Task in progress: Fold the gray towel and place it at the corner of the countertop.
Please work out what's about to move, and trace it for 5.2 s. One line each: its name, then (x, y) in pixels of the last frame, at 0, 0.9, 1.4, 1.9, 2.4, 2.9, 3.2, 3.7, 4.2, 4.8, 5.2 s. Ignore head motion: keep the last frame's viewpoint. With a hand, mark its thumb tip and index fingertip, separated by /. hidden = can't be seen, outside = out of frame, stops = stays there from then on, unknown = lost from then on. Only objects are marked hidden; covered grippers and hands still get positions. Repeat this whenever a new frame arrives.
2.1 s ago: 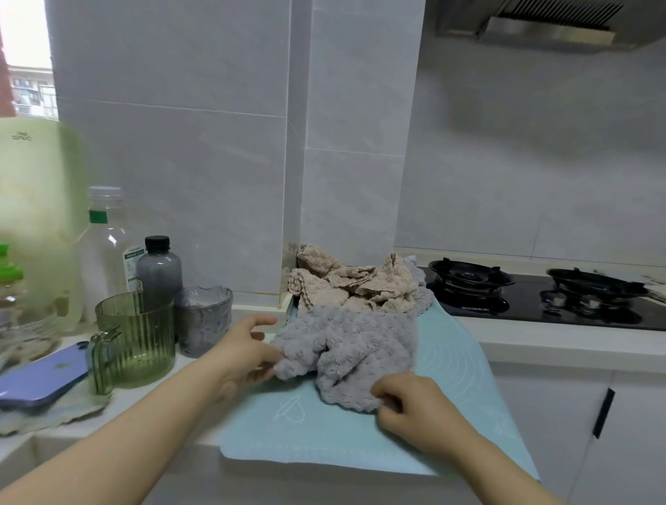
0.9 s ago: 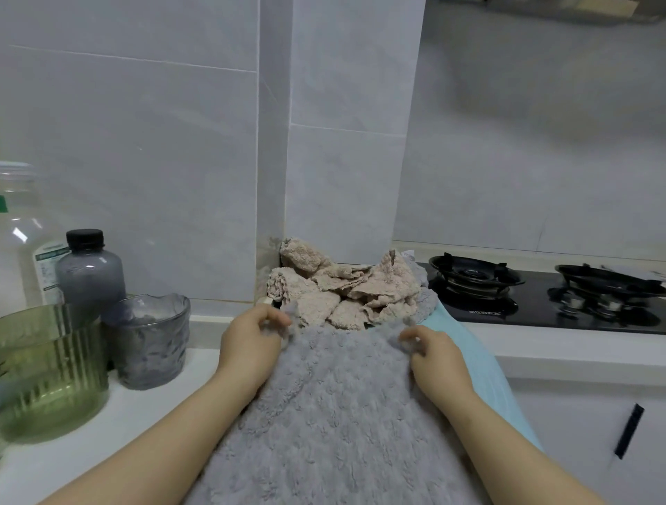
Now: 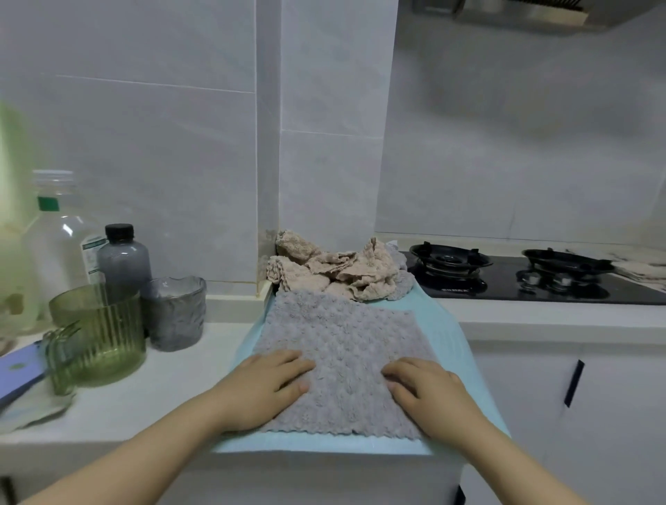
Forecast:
gray towel: (343, 362) (344, 359) (359, 381) (346, 355) (342, 360) (342, 359) (345, 349) (355, 349) (362, 348) (326, 344) (299, 341)
left hand: (320, 385)/(320, 356) (250, 387)/(269, 381) (268, 356)/(255, 361) (266, 314)/(263, 326) (272, 322)/(274, 318) (272, 322)/(264, 324) (277, 306)/(274, 308) (294, 304)/(293, 286) (362, 350)/(350, 323) (290, 324)/(294, 311) (274, 305)/(289, 304)
right hand: (385, 372)/(374, 360) (449, 408)/(434, 409) (463, 377)/(458, 382) (419, 319)/(418, 327) (410, 326)/(404, 324) (413, 330)/(408, 332) (419, 314)/(412, 315) (415, 329)/(427, 303) (425, 348)/(442, 320) (369, 284)/(375, 265) (311, 278)/(309, 289)

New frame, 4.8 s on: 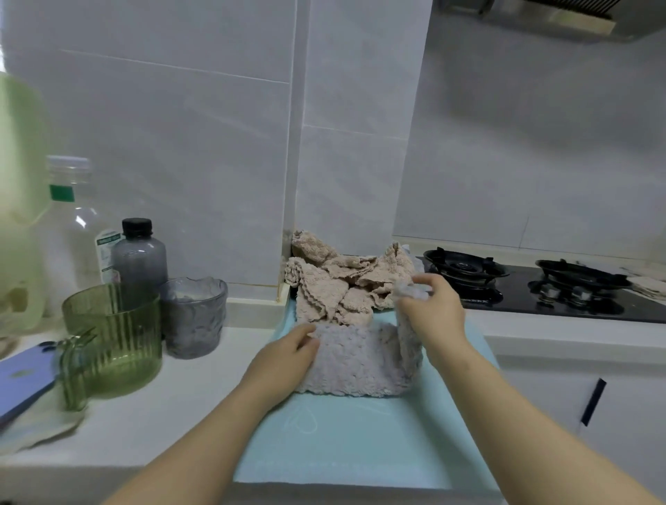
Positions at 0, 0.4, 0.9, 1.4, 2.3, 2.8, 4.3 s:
gray towel: (356, 357) (322, 353) (334, 353) (336, 358) (348, 346) (344, 329) outside
left hand: (317, 335)/(319, 319) (302, 314)/(315, 312) (276, 325)/(283, 327) (318, 344)/(317, 324) (321, 342)/(293, 318) (322, 362)/(284, 356) outside
right hand: (404, 296)/(410, 275) (344, 287)/(341, 298) (375, 338)/(364, 340) (344, 340)/(345, 326) (358, 343)/(374, 324) (357, 362)/(372, 358) outside

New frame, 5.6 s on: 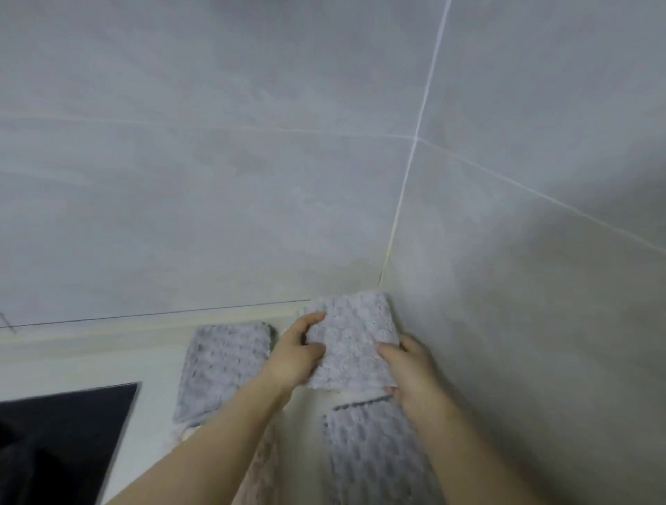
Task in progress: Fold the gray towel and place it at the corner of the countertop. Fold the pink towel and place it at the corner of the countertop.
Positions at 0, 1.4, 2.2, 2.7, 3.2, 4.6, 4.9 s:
gray towel: (351, 340) (349, 359) hidden hidden hidden hidden hidden
left hand: (317, 345)/(324, 318) (211, 404)/(212, 379) unknown
right hand: (374, 343)/(371, 337) (248, 409)/(240, 389) unknown

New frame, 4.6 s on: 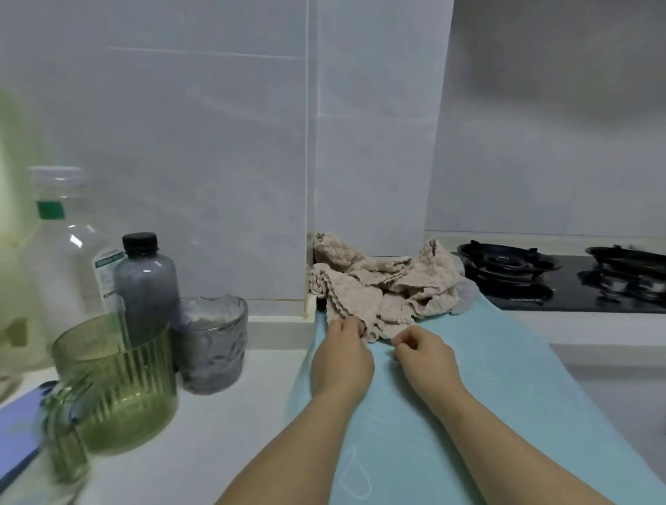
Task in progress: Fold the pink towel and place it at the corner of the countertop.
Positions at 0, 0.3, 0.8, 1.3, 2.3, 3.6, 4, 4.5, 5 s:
pink towel: (354, 302) (357, 304) (364, 303) (379, 319) (393, 289) (388, 396) (391, 361) (383, 371) (395, 369)
left hand: (354, 338)/(357, 327) (350, 327)/(351, 324) (350, 287)/(350, 297) (381, 309)/(379, 315) (344, 261)/(347, 254) (373, 330)/(379, 331) (391, 298)/(378, 302) (361, 319)/(378, 287) (379, 326)/(371, 299)
right hand: (402, 347)/(391, 347) (417, 340)/(408, 345) (410, 313)/(403, 307) (396, 326)/(390, 308) (447, 270)/(432, 259) (398, 349)/(387, 338) (432, 309)/(419, 300) (411, 326)/(399, 300) (428, 334)/(424, 322)

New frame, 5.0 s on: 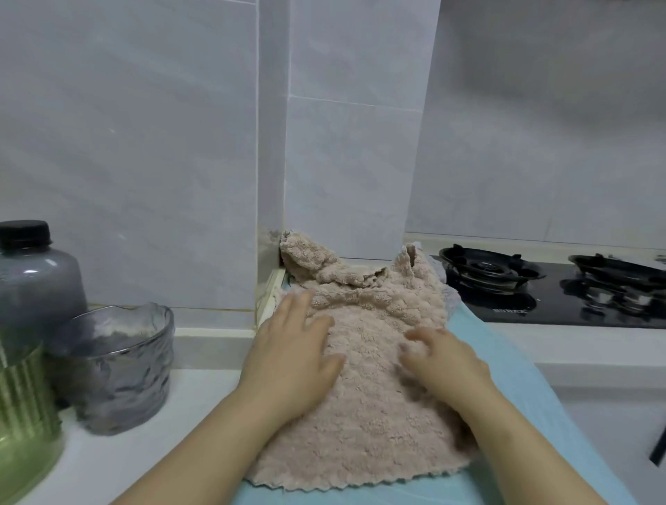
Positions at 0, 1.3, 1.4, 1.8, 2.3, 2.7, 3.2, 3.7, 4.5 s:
pink towel: (364, 390) (364, 389) (364, 387) (368, 383) (362, 388) (395, 422) (442, 491) (389, 432) (397, 403)
left hand: (343, 344)/(337, 310) (275, 455)/(280, 446) (271, 448)/(269, 447) (244, 457)/(265, 473) (230, 446)/(263, 405) (251, 480)/(287, 466) (274, 442)/(282, 424) (280, 366)/(279, 373) (314, 349)/(309, 354)
right hand: (402, 353)/(398, 337) (469, 448)/(455, 433) (471, 438)/(456, 437) (490, 418)/(483, 428) (484, 445)/(460, 429) (533, 476)/(548, 477) (611, 480)/(590, 466) (481, 384)/(491, 405) (479, 373)/(483, 381)

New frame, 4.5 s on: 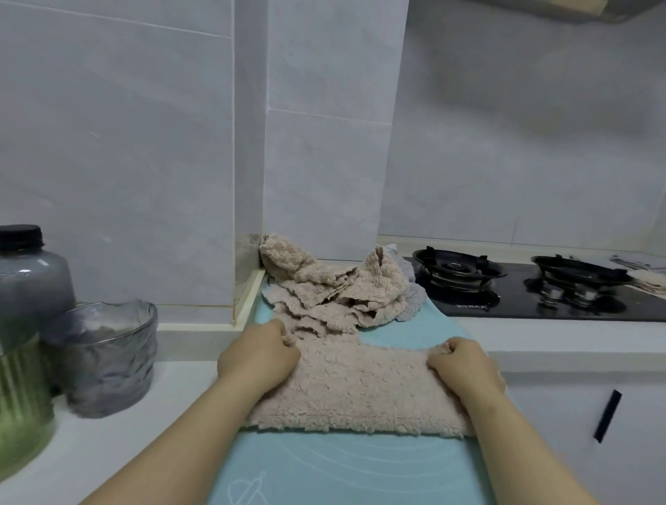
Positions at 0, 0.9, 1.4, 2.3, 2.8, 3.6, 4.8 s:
pink towel: (362, 387) (361, 381) (360, 364) (357, 337) (360, 388) (383, 374) (343, 375)
left hand: (287, 340)/(283, 345) (303, 330)/(287, 322) (279, 328)/(272, 310) (265, 283)/(258, 273) (294, 345)/(292, 324) (381, 390)/(372, 341) (339, 338)/(342, 321)
right hand: (436, 359)/(439, 366) (439, 336)/(438, 335) (448, 310)/(456, 300) (470, 293)/(476, 286) (432, 355)/(453, 341) (461, 339)/(460, 349) (404, 327)/(383, 321)

